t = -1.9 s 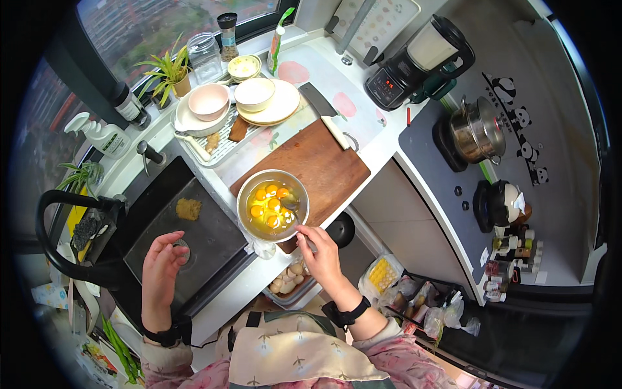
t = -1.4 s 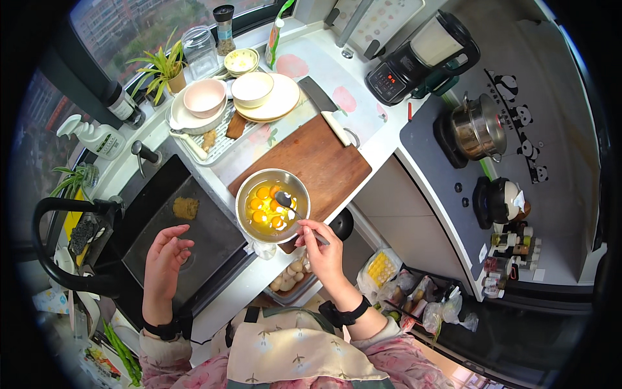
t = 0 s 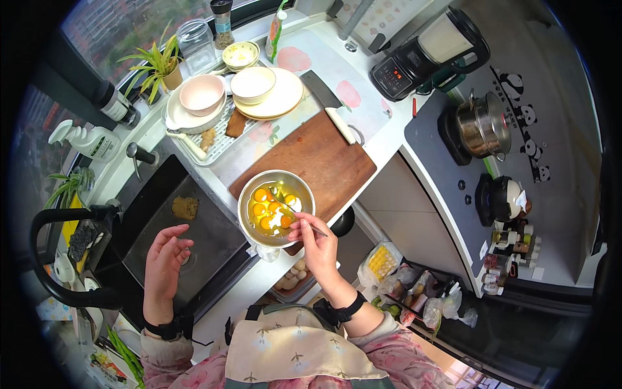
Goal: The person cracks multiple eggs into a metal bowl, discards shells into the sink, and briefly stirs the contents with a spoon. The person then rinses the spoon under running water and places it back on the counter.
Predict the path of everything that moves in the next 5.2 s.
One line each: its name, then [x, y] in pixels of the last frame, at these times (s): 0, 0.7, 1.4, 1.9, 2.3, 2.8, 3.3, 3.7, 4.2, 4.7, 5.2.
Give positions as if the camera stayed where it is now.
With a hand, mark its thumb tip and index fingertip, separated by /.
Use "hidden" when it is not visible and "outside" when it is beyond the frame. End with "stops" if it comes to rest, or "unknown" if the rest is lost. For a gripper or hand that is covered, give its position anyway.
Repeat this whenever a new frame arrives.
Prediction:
long-handled metal spoon: [293, 213] [291, 216] [293, 222] [304, 216] [296, 216] [287, 221] [295, 228] [297, 227] [291, 231] [290, 234] [290, 238]
right hand: [301, 222]/[295, 215] [296, 226]/[290, 221] [295, 225]/[288, 223] [310, 220]/[308, 216] [316, 217]/[306, 215] [311, 221]/[298, 221] [318, 228]/[307, 228] [313, 233]/[306, 229] [312, 234]/[300, 233] [314, 239]/[302, 236] [315, 243]/[302, 241]

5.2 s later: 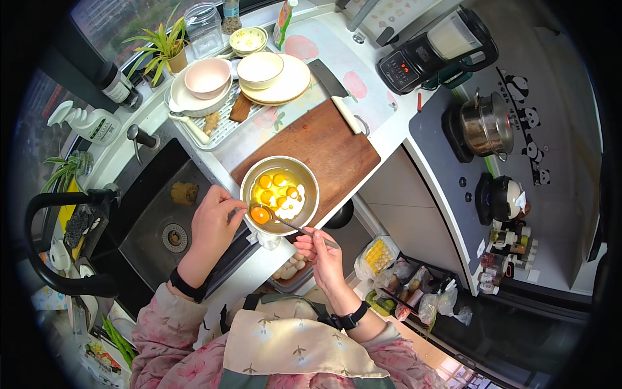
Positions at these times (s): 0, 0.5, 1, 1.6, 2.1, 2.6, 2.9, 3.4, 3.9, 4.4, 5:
left hand: [243, 213]/[241, 209] [247, 208]/[248, 204] [243, 206]/[243, 206] [245, 206]/[243, 207] [244, 206]/[242, 207] [247, 201]/[246, 200] [243, 206]/[249, 203] [246, 209]/[251, 212] [247, 206]/[249, 210] [243, 204]/[249, 202] [241, 205]/[248, 203]
right hand: [317, 232]/[303, 230] [317, 233]/[303, 231] [317, 234]/[302, 232] [317, 236]/[302, 233] [316, 236]/[301, 232] [317, 236]/[301, 233] [318, 235]/[303, 232] [319, 237]/[304, 233] [320, 236]/[305, 233] [323, 234]/[309, 232] [331, 235]/[316, 233]

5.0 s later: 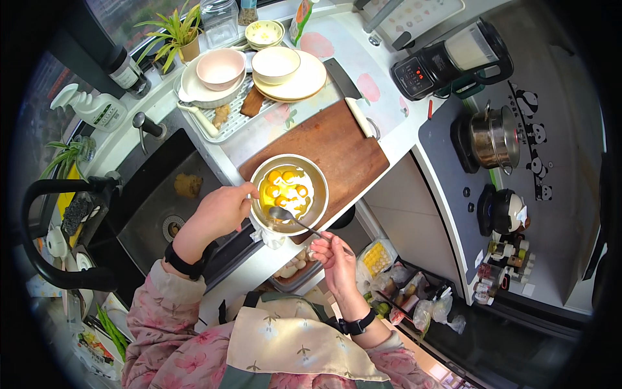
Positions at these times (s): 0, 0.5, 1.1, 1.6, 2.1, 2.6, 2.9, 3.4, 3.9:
long-handled metal spoon: [305, 227] [309, 226] [295, 227] [296, 230] [299, 230] [304, 231] [310, 229] [317, 230] [320, 228]
left hand: [248, 203]/[255, 201] [247, 204]/[253, 200] [247, 206]/[253, 202] [247, 206]/[253, 202] [247, 206]/[254, 201] [247, 207]/[253, 202] [248, 206]/[254, 202] [249, 211]/[254, 202] [251, 216]/[254, 204]
right hand: [336, 238]/[321, 234] [327, 242]/[318, 232] [302, 240]/[300, 232] [302, 242]/[300, 236] [306, 244]/[304, 236] [309, 246]/[308, 237] [319, 240]/[315, 233] [329, 235]/[321, 231] [338, 227]/[325, 227]

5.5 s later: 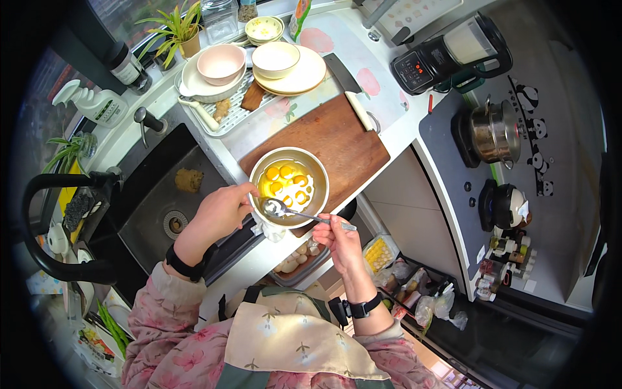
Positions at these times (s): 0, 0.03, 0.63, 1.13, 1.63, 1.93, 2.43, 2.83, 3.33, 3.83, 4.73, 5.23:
left hand: [250, 211]/[254, 201] [250, 210]/[254, 200] [247, 206]/[253, 196] [248, 207]/[253, 197] [249, 209]/[253, 198] [249, 209]/[254, 198] [249, 209]/[253, 199] [247, 208]/[253, 199] [250, 210]/[254, 200] [250, 208]/[254, 194] [253, 196]/[252, 172] [252, 196]/[252, 171]
right hand: [335, 216]/[320, 216] [336, 216]/[321, 215] [334, 220]/[321, 216] [322, 220]/[312, 216] [326, 219]/[313, 215] [322, 222]/[313, 217] [323, 222]/[312, 219] [324, 222]/[312, 220] [324, 223]/[313, 219] [324, 224]/[312, 220] [329, 225]/[317, 223] [330, 218]/[317, 218]

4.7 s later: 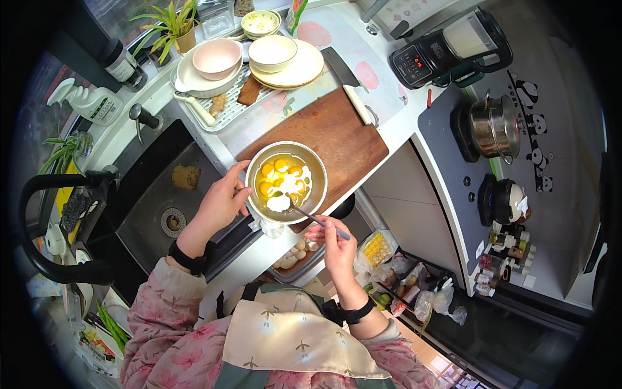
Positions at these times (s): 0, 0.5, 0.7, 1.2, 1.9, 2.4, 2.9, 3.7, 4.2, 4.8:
long-handled metal spoon: [313, 218] [313, 215] [314, 213] [311, 210] [305, 211] [300, 215] [296, 222] [289, 226] [297, 220] [295, 215]
left hand: [250, 192]/[249, 167] [250, 192]/[249, 167] [250, 191]/[249, 167] [251, 190]/[250, 166] [250, 190]/[249, 165] [249, 190]/[249, 166] [249, 189]/[247, 164] [248, 189]/[245, 163] [248, 188]/[245, 165] [248, 197]/[249, 185]
right hand: [328, 221]/[316, 218] [329, 213]/[316, 213] [329, 211]/[315, 211] [329, 208]/[314, 209] [327, 211]/[312, 211] [324, 221]/[309, 217] [315, 233]/[303, 226] [305, 245]/[298, 235] [322, 225]/[306, 222] [321, 219]/[306, 218]

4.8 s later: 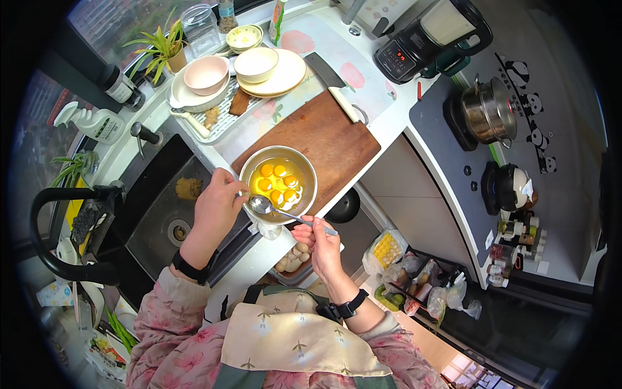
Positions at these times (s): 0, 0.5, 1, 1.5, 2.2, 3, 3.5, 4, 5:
long-handled metal spoon: [292, 216] [293, 217] [290, 217] [296, 209] [300, 201] [241, 210] [198, 255] [202, 253] [175, 255]
left hand: [244, 201]/[244, 190] [250, 203]/[249, 200] [250, 203]/[249, 199] [256, 194]/[254, 177] [253, 181]/[245, 176] [171, 201]/[183, 201] [159, 258]/[155, 252] [136, 239]/[125, 223] [163, 225]/[160, 216]
right hand: [317, 218]/[303, 218] [317, 218]/[302, 218] [317, 218]/[301, 218] [325, 211]/[307, 209] [330, 204]/[310, 202] [272, 211]/[256, 208] [214, 266]/[201, 260] [212, 263]/[206, 253] [180, 255]/[180, 250]

